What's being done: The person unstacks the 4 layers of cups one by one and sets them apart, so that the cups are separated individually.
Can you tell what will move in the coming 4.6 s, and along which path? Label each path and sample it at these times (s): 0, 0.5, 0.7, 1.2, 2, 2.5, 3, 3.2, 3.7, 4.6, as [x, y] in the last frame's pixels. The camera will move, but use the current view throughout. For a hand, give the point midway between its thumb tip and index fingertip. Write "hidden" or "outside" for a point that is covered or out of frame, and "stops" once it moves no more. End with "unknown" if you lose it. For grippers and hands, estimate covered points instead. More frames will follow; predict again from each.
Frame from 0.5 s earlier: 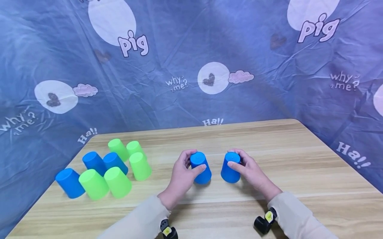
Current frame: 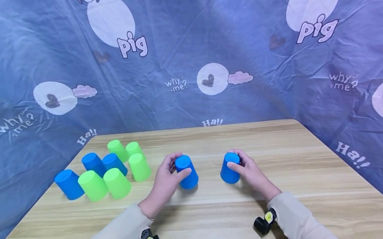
blue plastic cup: [187, 172] [167, 175] [160, 180] [144, 185] [141, 185] [140, 185] [140, 185] [140, 186] [140, 186] hidden
blue plastic cup: [230, 168] [230, 168] [231, 168] [230, 167] [231, 168] [231, 168] [220, 164] [214, 160] [193, 154] hidden
left hand: [189, 162] [169, 165] [161, 169] [144, 175] [140, 176] stops
right hand: [233, 158] [232, 158] [233, 158] [232, 158] [233, 158] [232, 161] [222, 155] [215, 152] [193, 147] unknown

